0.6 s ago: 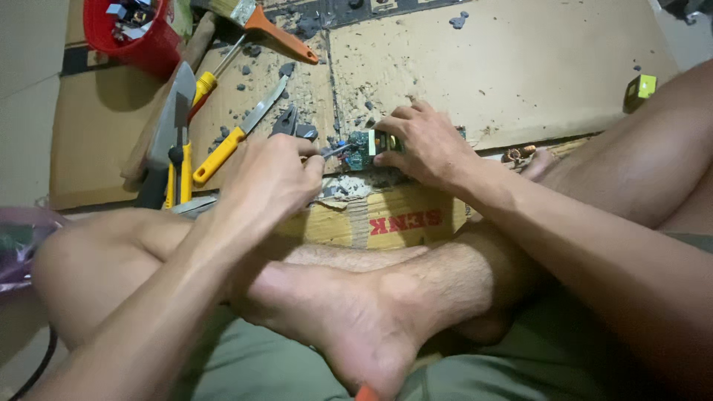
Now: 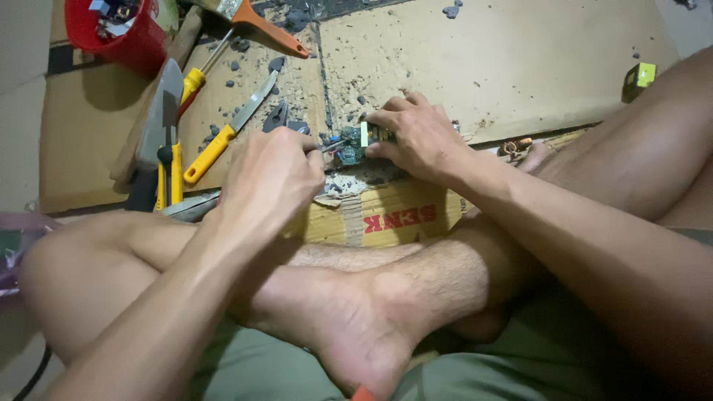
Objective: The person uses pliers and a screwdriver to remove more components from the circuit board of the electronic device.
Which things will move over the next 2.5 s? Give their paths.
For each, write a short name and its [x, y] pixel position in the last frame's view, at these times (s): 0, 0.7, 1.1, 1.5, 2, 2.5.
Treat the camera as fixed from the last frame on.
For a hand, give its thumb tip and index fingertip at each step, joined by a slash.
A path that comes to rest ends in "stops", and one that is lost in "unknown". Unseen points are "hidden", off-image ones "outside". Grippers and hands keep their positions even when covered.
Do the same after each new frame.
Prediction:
small metal screwdriver: [329, 147] [328, 143] [335, 147] [322, 157] [320, 151] [326, 163]
left hand: [313, 164]/[325, 187] [314, 161]/[312, 171] [332, 188]/[332, 180] [318, 172]/[331, 165] [309, 159]/[324, 149] [319, 175]/[329, 167]

